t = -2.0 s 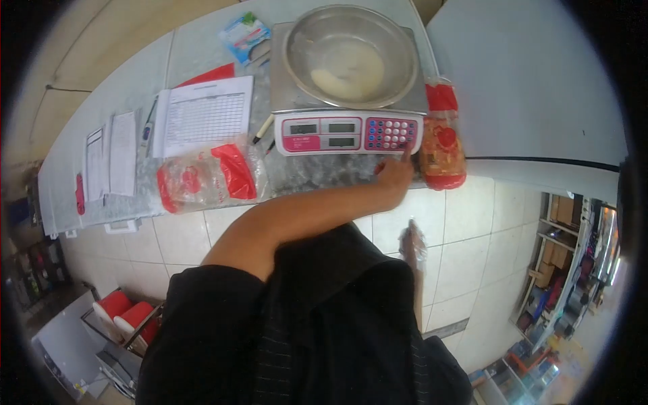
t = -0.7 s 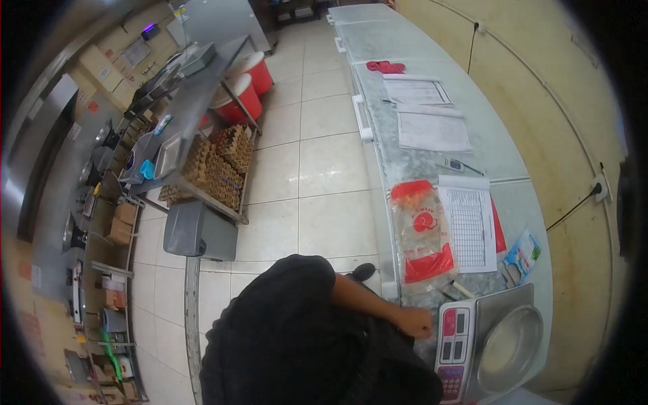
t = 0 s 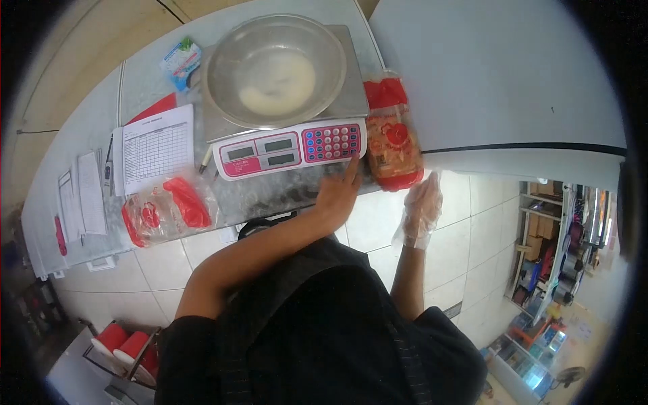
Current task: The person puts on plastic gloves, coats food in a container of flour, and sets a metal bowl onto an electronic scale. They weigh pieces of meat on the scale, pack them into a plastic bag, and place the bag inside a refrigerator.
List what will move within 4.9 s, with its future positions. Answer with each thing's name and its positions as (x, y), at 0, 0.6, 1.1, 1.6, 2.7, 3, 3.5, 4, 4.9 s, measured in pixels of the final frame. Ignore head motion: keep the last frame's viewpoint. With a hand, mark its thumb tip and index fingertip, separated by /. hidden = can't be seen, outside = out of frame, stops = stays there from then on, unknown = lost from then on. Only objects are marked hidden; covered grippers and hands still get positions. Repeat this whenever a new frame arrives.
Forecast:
red and clear plastic bag: (169, 208) (169, 208) (164, 212) (161, 204) (162, 223) (170, 221) (143, 227) (167, 236) (169, 223)
handful of raw meat pieces: hidden hidden (129, 238) hidden hidden hidden (131, 228) (174, 239) (179, 219)
left hand: (344, 198)/(353, 178) (333, 203)/(335, 178) (130, 251)/(132, 248) (125, 227)/(130, 227) (131, 253)/(134, 248) (132, 250)/(134, 246) (88, 235)/(88, 223) (98, 237)/(99, 228) (131, 252)/(130, 245)
right hand: (421, 179)/(425, 169) (386, 189)/(392, 180) (169, 223)/(159, 214) (115, 223)/(115, 228) (121, 250)/(123, 250) (140, 244)/(139, 239) (119, 231)/(120, 226) (151, 222)/(147, 226) (164, 183)/(146, 196)

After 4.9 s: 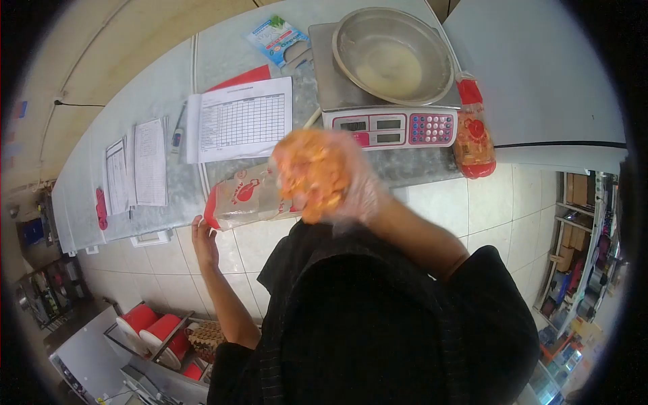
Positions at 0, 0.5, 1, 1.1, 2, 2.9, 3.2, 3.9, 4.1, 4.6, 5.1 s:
red and clear plastic bag: (248, 194) (271, 190) (272, 189) (272, 190) (246, 210) (298, 371) outside outside outside hidden hidden
handful of raw meat pieces: (312, 174) (395, 51) (396, 69) stops
left hand: (203, 222)/(202, 215) (204, 224)/(204, 215) (207, 210)/(211, 209) (209, 209)/(212, 208) (201, 228)/(206, 225) (377, 357)/(378, 347) (376, 382)/(380, 376) (379, 393)/(380, 390) (375, 394)/(376, 392) (360, 390)/(360, 387) (402, 397)/(402, 391)
right hand: (321, 128)/(288, 141) (387, 36)/(384, 46) (470, 25)/(463, 27) (493, 47)/(482, 51) (243, 219)/(242, 214) (307, 374)/(302, 371) outside outside outside outside (428, 384)/(428, 372)

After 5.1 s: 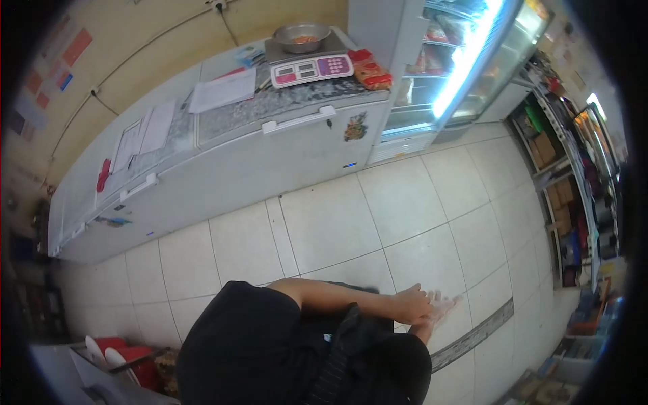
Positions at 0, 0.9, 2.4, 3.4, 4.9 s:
red and clear plastic bag: (370, 70) (372, 71) (355, 74) (346, 67) (368, 82)
left hand: (425, 324)/(421, 313) (371, 57)/(370, 56) (343, 37)/(344, 44) (333, 44)/(326, 43) (343, 50)/(350, 52)
right hand: (458, 301)/(451, 298) (423, 105)/(418, 108) (361, 47)/(351, 50) (350, 35)/(347, 43) (369, 42)/(364, 49)

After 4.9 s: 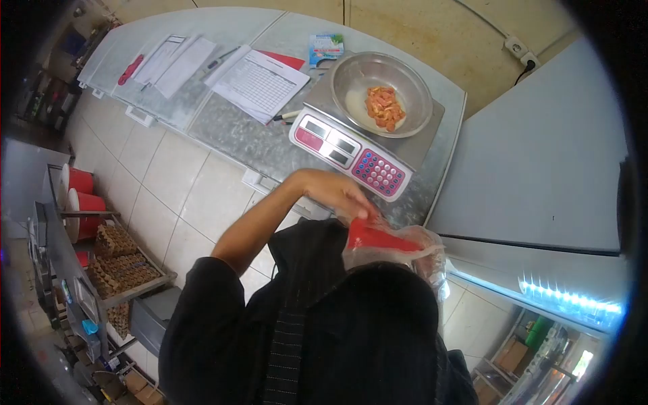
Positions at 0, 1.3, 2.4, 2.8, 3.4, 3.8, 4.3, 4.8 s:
red and clear plastic bag: (383, 239) (376, 219) (404, 216) (396, 204) (371, 221) (373, 252) (357, 264) (354, 292)
left hand: (364, 212)/(377, 217) (369, 251)/(373, 249) (398, 196)/(397, 193) (381, 184)/(382, 197) (359, 201)/(363, 213) (368, 274)/(367, 268) (322, 279)/(333, 267) (316, 319)/(302, 288)
right hand: (408, 245)/(397, 235) (401, 230)/(396, 218) (390, 228)/(385, 203) (385, 234)/(382, 206) (390, 260)/(389, 232) (392, 285)/(391, 265) (380, 291)/(387, 280) (374, 321)/(379, 310)

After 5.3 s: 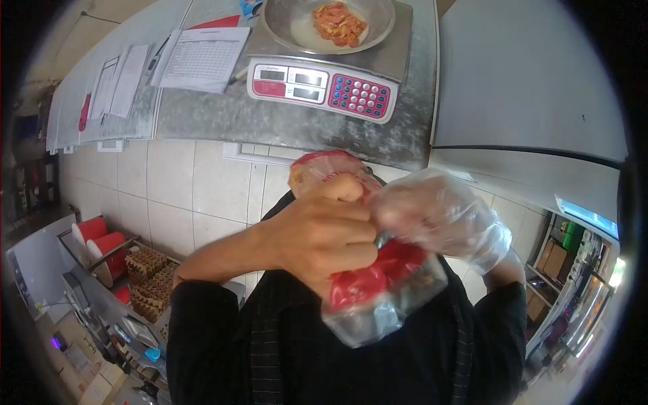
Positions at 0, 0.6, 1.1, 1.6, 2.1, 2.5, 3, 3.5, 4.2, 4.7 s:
red and clear plastic bag: (370, 253) (331, 182) (320, 179) (307, 174) (337, 165) (348, 183) (334, 175) (327, 177) (322, 170) (322, 170)
handful of raw meat pieces: hidden hidden hidden hidden hidden (390, 164) (398, 121) (411, 18) (430, 12) outside
left hand: (350, 278)/(342, 254) (371, 242)/(366, 220) (345, 237)/(341, 220) (326, 230)/(323, 209) (357, 210)/(353, 187) (348, 201)/(343, 176) (341, 196)/(328, 170) (332, 202)/(333, 169) (358, 117)/(376, 107) (348, 110)/(364, 88)
right hand: (390, 238)/(380, 222) (370, 210)/(372, 196) (360, 211)/(360, 197) (350, 213)/(350, 199) (376, 197)/(371, 183) (358, 178)/(361, 167) (402, 84)/(374, 86) outside outside outside

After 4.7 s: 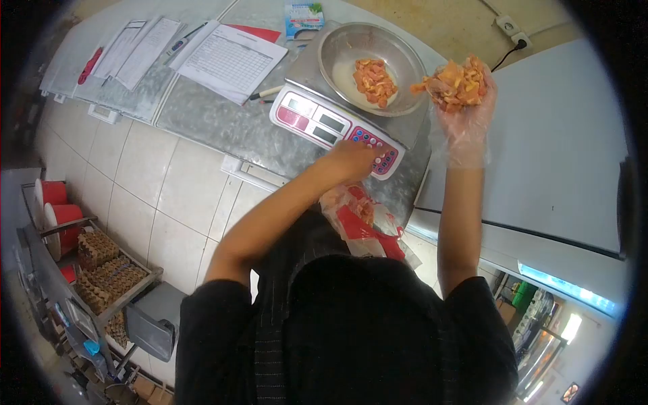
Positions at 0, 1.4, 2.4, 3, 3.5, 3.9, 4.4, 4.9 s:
red and clear plastic bag: (362, 220) (362, 220) (365, 219) (368, 224) (365, 221) (367, 199) (362, 223) (376, 226)
handful of raw meat pieces: (456, 84) (345, 73) stops
left hand: (366, 164)/(384, 148) (316, 228)/(325, 200) (351, 252)/(366, 243) (358, 264)/(373, 253) (332, 220)/(331, 180) (335, 213)/(335, 181) (324, 201)/(328, 190) (327, 197)/(327, 193)
right hand: (484, 68)/(466, 60) (431, 79)/(426, 76) (361, 222)/(356, 209) (345, 201)/(341, 188) (352, 202)/(346, 190) (359, 191)/(345, 183) (353, 219)/(348, 206) (376, 221)/(374, 212)

